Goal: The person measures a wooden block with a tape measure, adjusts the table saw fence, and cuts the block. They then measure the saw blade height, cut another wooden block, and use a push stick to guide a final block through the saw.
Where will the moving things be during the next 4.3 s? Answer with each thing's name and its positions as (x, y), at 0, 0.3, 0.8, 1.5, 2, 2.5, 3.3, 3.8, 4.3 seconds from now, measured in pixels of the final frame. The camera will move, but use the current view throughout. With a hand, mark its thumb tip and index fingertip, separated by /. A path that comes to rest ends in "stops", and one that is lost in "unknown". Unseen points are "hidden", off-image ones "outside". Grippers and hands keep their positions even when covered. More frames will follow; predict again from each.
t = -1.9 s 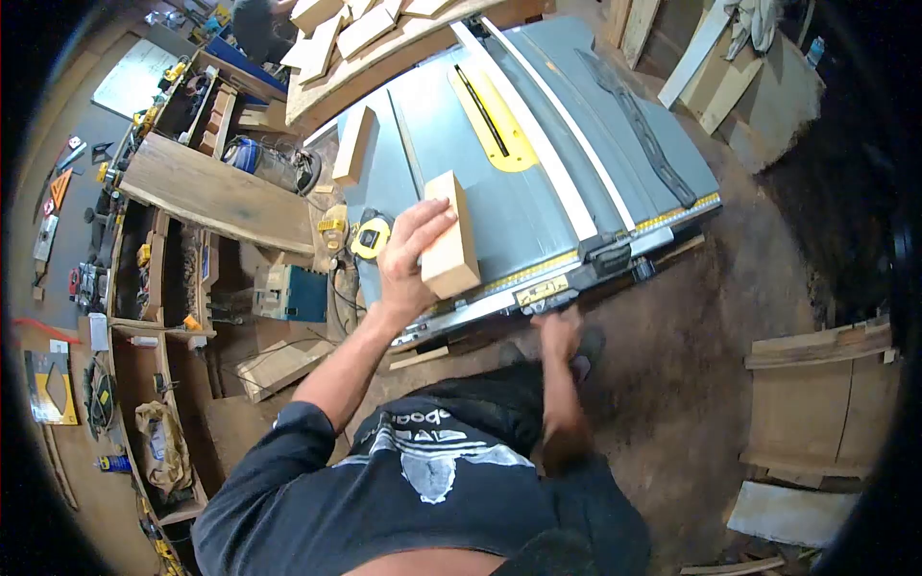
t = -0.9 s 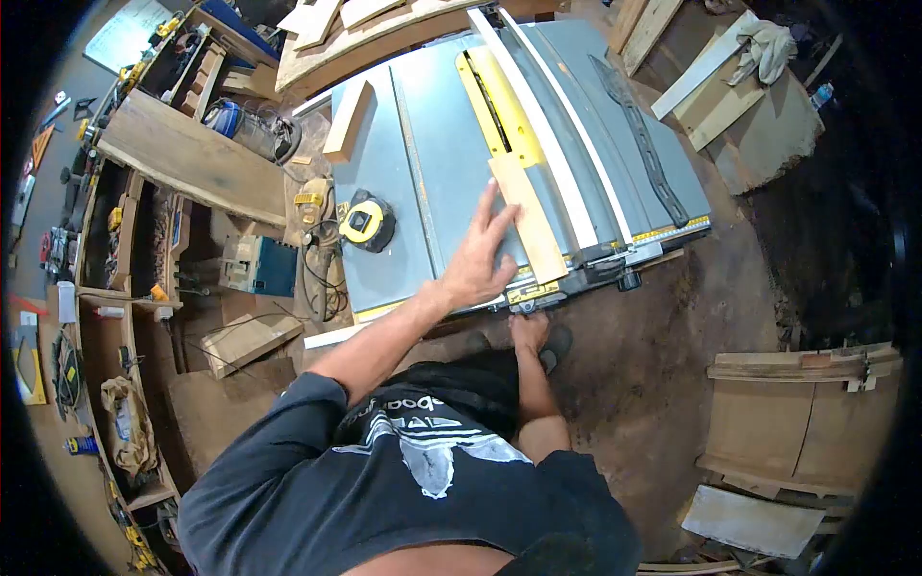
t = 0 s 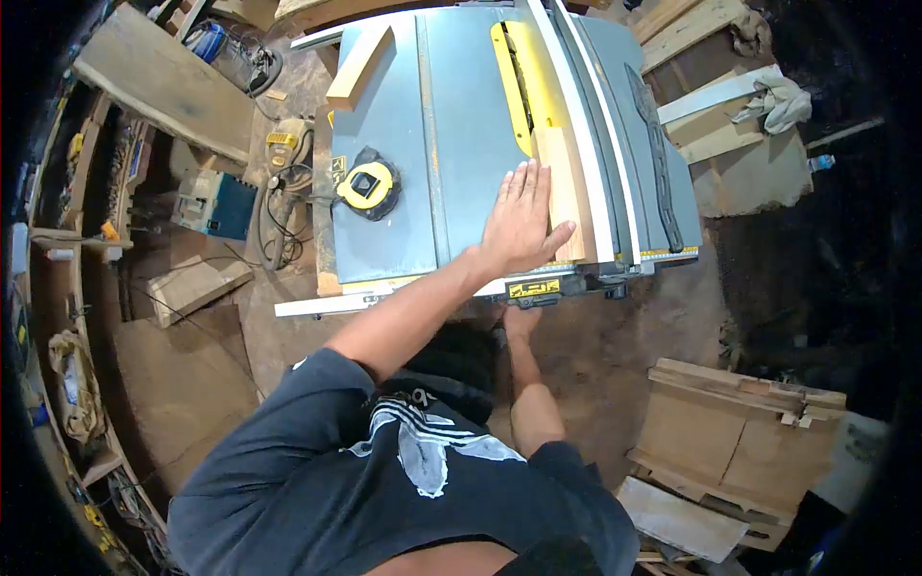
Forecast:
left hand: (570, 225)/(539, 167) (567, 214)/(531, 156) (564, 216)/(525, 158) (569, 218)/(534, 157) (565, 223)/(555, 178) (566, 218)/(556, 172) (568, 217)/(544, 161) (563, 206)/(527, 158) (568, 216)/(531, 160)
right hand: (508, 297)/(511, 289) (488, 304)/(490, 306) (553, 317)/(557, 311) (493, 282)/(481, 280) (498, 307)/(502, 299) (498, 294)/(507, 286) (489, 302)/(494, 292) (505, 296)/(510, 291) (532, 302)/(536, 295)

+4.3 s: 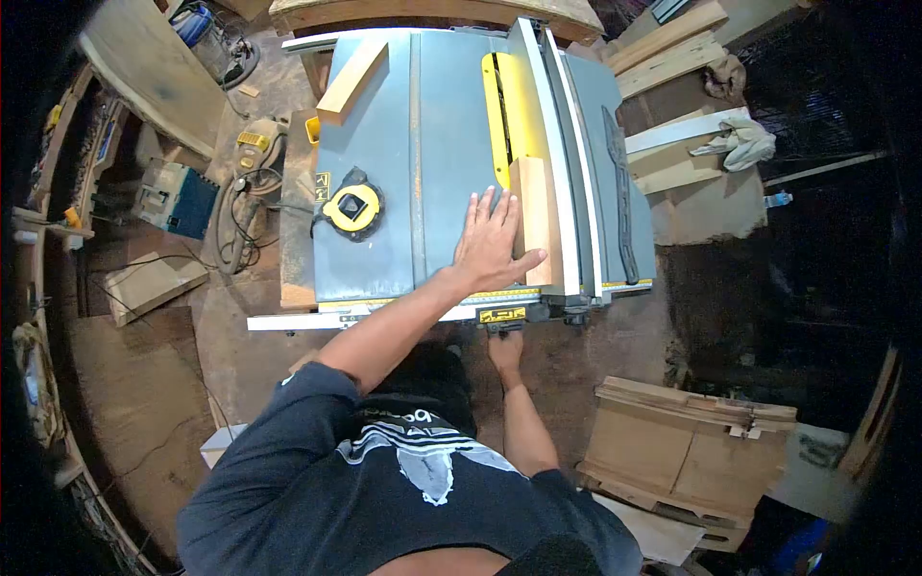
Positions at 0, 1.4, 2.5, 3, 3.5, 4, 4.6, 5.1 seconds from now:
short wooden block: (533, 220) (505, 248) (524, 228) (539, 222) (534, 212) (520, 191) (514, 186) (514, 187)
table saw rip fence: (565, 156) (565, 156) (565, 156) (565, 156) (565, 156) (565, 156) (557, 132) (557, 129)
pale pencil: hidden (648, 328) (676, 299) (624, 306) hidden hidden hidden hidden
left hand: (541, 251)/(510, 196) (502, 254)/(487, 222) (535, 237)/(512, 199) (543, 235)/(517, 197) (543, 244)/(517, 193) (533, 224)/(504, 182) (528, 220)/(499, 176) (526, 225)/(499, 174)
right hand: (493, 324)/(497, 317) (628, 363)/(650, 307) (678, 303)/(664, 292) (610, 308)/(613, 307) (566, 331)/(556, 337) (577, 346)/(566, 349) (580, 361)/(568, 364) (581, 369)/(570, 372)

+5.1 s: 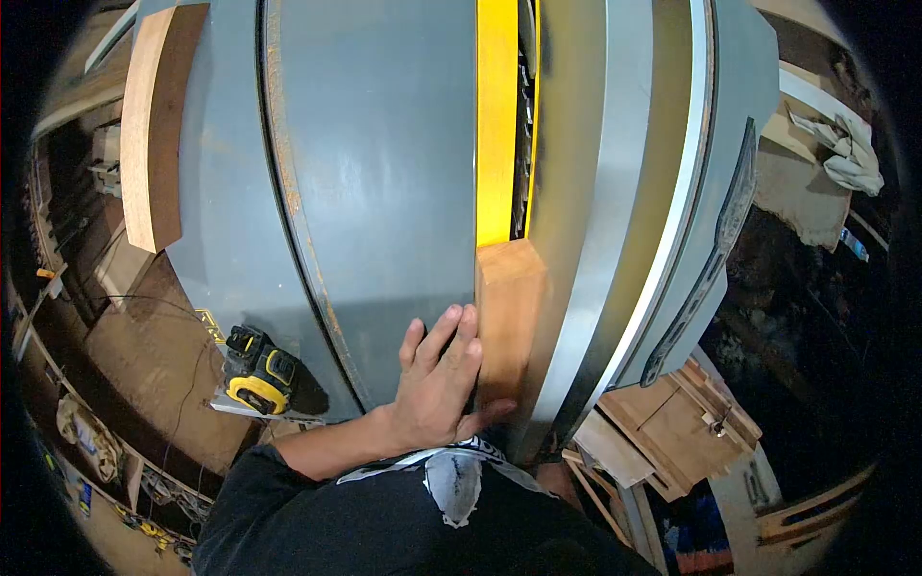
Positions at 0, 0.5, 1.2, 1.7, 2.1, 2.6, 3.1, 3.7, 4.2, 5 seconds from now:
short wooden block: (509, 323) (506, 321) (506, 322) (503, 324) (502, 323) (502, 323) (504, 322) (504, 324) (503, 326) (499, 340)
table saw rip fence: (648, 199) (648, 199) (641, 197) (637, 202) (631, 210) (637, 202) (641, 201) (633, 206) (598, 208) (598, 208)
right hand: (559, 416)/(548, 410) (557, 421)/(546, 414) (558, 424)/(547, 416) (557, 427)/(547, 418) (558, 432)/(549, 423) (561, 434)/(551, 425) (564, 433)/(554, 423) (558, 398)/(550, 387) (582, 383)/(576, 369) (653, 340)/(641, 322)

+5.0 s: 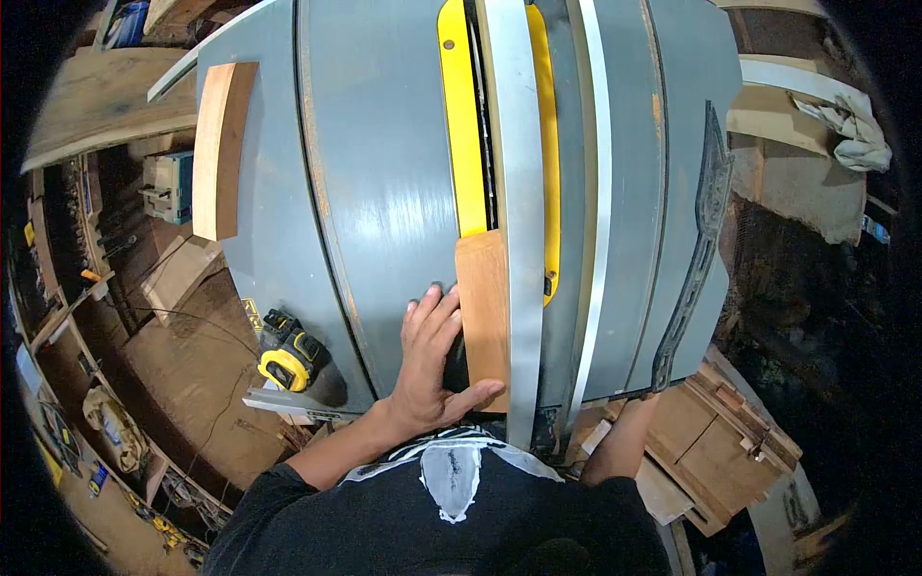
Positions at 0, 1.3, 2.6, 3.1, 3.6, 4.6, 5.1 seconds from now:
short wooden block: (484, 320) (480, 339) (420, 365) (397, 434) (377, 330) (471, 240) (401, 246)
pale pencil: hidden (691, 412) (726, 294) (748, 335) (652, 404) (639, 401) hidden
left hand: (500, 388)/(461, 307) (483, 385)/(451, 320) (423, 377)/(386, 325) (407, 445)/(372, 397) (383, 352)/(414, 346) (491, 261)/(439, 167) (423, 266)/(362, 186)
right hand: (674, 355)/(662, 338) (695, 397)/(694, 393) (715, 320)/(735, 301) (733, 349)/(751, 332) (637, 422)/(659, 402) (621, 415)/(629, 401) (627, 341)/(617, 327)

